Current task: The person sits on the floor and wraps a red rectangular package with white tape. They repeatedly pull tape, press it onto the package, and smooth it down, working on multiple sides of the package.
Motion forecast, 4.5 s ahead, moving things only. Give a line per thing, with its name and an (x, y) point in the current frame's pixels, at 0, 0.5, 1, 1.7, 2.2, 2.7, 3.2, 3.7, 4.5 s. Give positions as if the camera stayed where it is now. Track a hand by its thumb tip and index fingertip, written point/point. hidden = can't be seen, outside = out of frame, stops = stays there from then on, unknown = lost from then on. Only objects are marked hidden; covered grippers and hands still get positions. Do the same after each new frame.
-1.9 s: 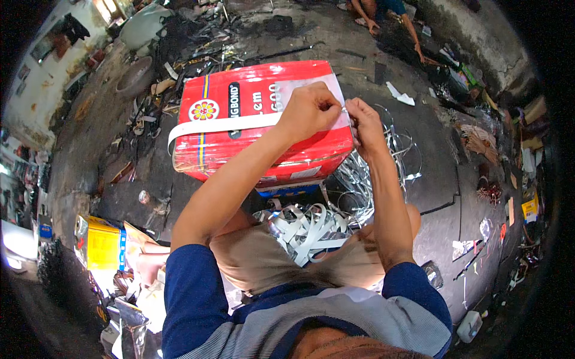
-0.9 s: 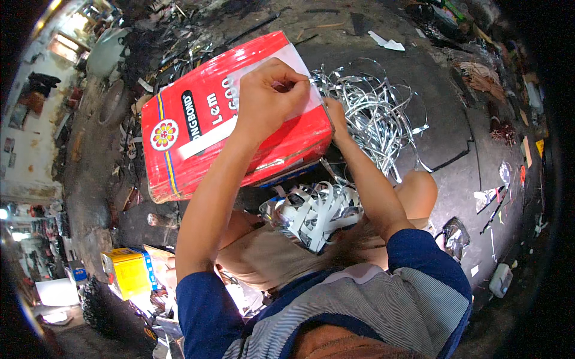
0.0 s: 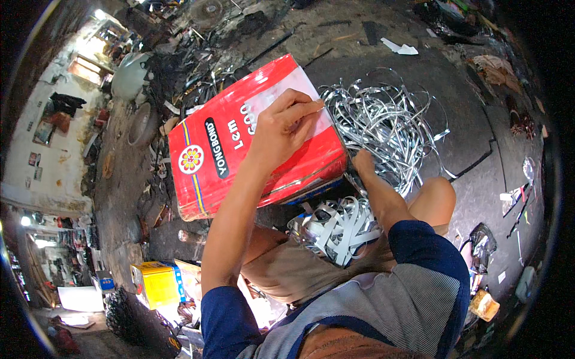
white and silver strip: hidden hidden hidden (343, 230) (318, 206) (224, 158) (222, 165) (222, 157) (223, 154)
left hand: (313, 116)/(320, 105) (314, 122)/(319, 105) (312, 120)/(316, 102) (344, 251)/(333, 209) (273, 227)/(273, 220) (163, 194)/(163, 194) (302, 115)/(296, 103) (307, 114)/(304, 107) (302, 115)/(301, 113)
right hand: (355, 156)/(360, 154) (373, 158)/(372, 162) (340, 200)/(347, 197) (353, 236)/(357, 218) (349, 201)/(352, 191) (306, 119)/(315, 126) (307, 116)/(308, 98) (319, 114)/(317, 103) (319, 105)/(321, 101)

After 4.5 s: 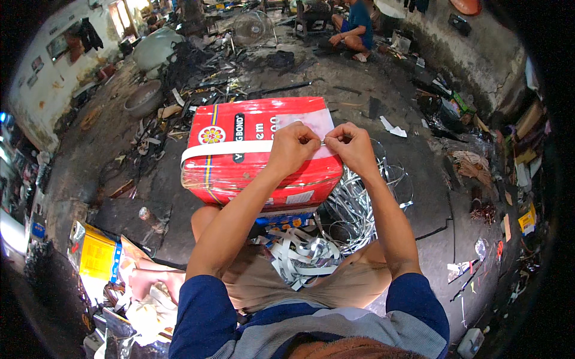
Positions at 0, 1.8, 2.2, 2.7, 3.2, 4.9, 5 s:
white and silver strip: (238, 146) (330, 158) (326, 170) (326, 172) (327, 178) hidden hidden
left hand: (316, 142)/(314, 141) (327, 142)/(328, 140) (327, 137)/(328, 135) (325, 141)/(332, 136) (327, 146)/(338, 136) (300, 259)/(301, 248) (303, 266)/(306, 245)
right hand: (329, 140)/(331, 138) (319, 192)/(317, 194) (318, 197)/(321, 203) (324, 206)/(328, 207) (348, 213)/(349, 215) (377, 217)/(373, 214) (376, 216)/(371, 214)

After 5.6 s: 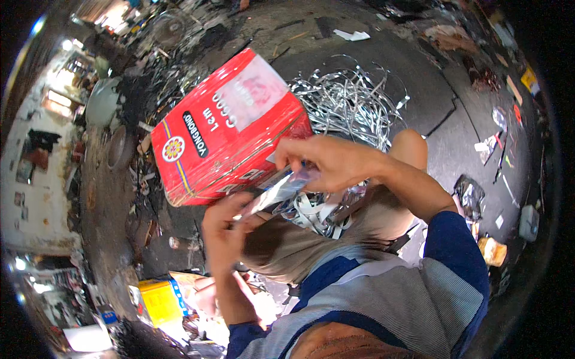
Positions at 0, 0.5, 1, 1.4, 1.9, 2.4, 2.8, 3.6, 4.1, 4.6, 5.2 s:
white and silver strip: (283, 188) (195, 148) (199, 151) (199, 143) (200, 140) (204, 139) (205, 136) (214, 129) (225, 134) (302, 112) (315, 108)
left hand: (249, 219)/(243, 201) (140, 176)/(131, 172) (263, 92)/(258, 88) (264, 95)/(261, 91) (266, 93)/(261, 90) (262, 91)/(259, 90) (266, 87)/(264, 84) (276, 77)/(275, 77) (273, 80)/(273, 79) (272, 83)/(274, 79) (279, 88)/(280, 72)
right hand: (301, 193)/(298, 173) (258, 96)/(261, 92) (271, 87)/(271, 79) (276, 90)/(274, 83) (275, 87)/(274, 81) (273, 82)/(276, 73) (272, 64)/(284, 72) (268, 48)/(282, 59) (304, 107)/(306, 110) (323, 139)/(329, 141) (353, 137)/(357, 140)

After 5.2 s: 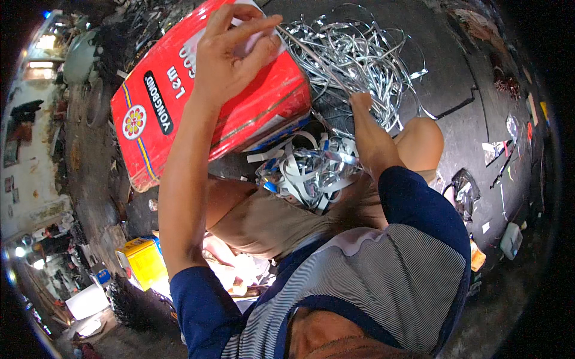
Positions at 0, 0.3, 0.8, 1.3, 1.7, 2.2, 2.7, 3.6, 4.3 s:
white and silver strip: (316, 61) (336, 57) hidden hidden hidden hidden hidden hidden hidden
white and silver strip: hidden hidden hidden (307, 214) (237, 138) (179, 96) (163, 104) (169, 96) (174, 92)
left hand: (270, 40)/(275, 19) (276, 40)/(278, 14) (278, 44)/(275, 11) (320, 181)/(315, 157) (133, 175)/(135, 190) (150, 82)/(130, 66) (251, 43)/(245, 39) (250, 40)/(246, 38) (261, 31)/(261, 29)
right hand: (354, 95)/(358, 99) (365, 104)/(368, 108) (298, 140)/(304, 128) (304, 199)/(299, 178) (304, 130)/(309, 128) (246, 41)/(247, 25) (261, 37)/(264, 28) (270, 28)/(270, 14) (272, 7)/(283, 27)

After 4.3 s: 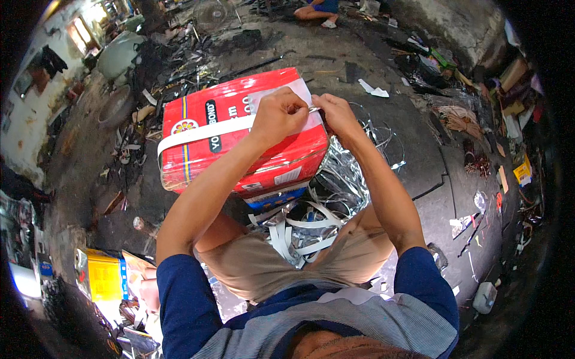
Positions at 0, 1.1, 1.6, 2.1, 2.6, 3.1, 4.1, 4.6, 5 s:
white and silver strip: (225, 127) (229, 128) (234, 125) (227, 144) (314, 141) (311, 151) hidden hidden hidden
white and silver strip: hidden hidden hidden hidden hidden hidden hidden (310, 201) (342, 203)
left hand: (304, 109)/(303, 108) (308, 111)/(307, 109) (309, 107)/(308, 106) (307, 110)/(307, 107) (310, 110)/(311, 109) (305, 118)/(312, 112) (319, 134)/(320, 108) (327, 149)/(335, 122) (300, 225)/(297, 231)
right hand: (314, 94)/(315, 111) (319, 105)/(322, 116) (322, 79)/(319, 98) (310, 116)/(308, 121) (314, 169)/(316, 172) (322, 181)/(327, 178) (330, 193)/(334, 191) (301, 214)/(307, 202) (397, 190)/(392, 181)

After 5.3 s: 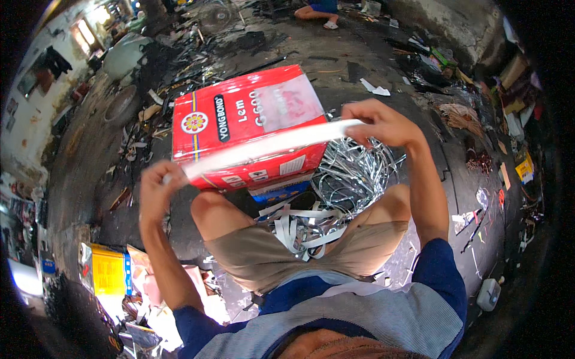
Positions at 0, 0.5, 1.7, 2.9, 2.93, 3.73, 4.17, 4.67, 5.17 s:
white and silver strip: (265, 146) (227, 119) (226, 124) (237, 128) (237, 126) (322, 129) (321, 138) (329, 139) (335, 141)
left hand: (188, 177)/(186, 178) (297, 106)/(293, 94) (303, 106)/(300, 105) (317, 103)/(315, 102) (317, 103)/(314, 102) (314, 103)/(313, 102) (316, 103)/(316, 100) (312, 109)/(318, 104) (318, 117)/(324, 105)
right hand: (349, 132)/(354, 135) (304, 104)/(305, 93) (314, 103)/(317, 98) (320, 77)/(325, 89) (315, 74)/(324, 84) (323, 155)/(325, 158) (331, 167)/(334, 168) (341, 170)/(343, 170) (347, 174)/(348, 174)

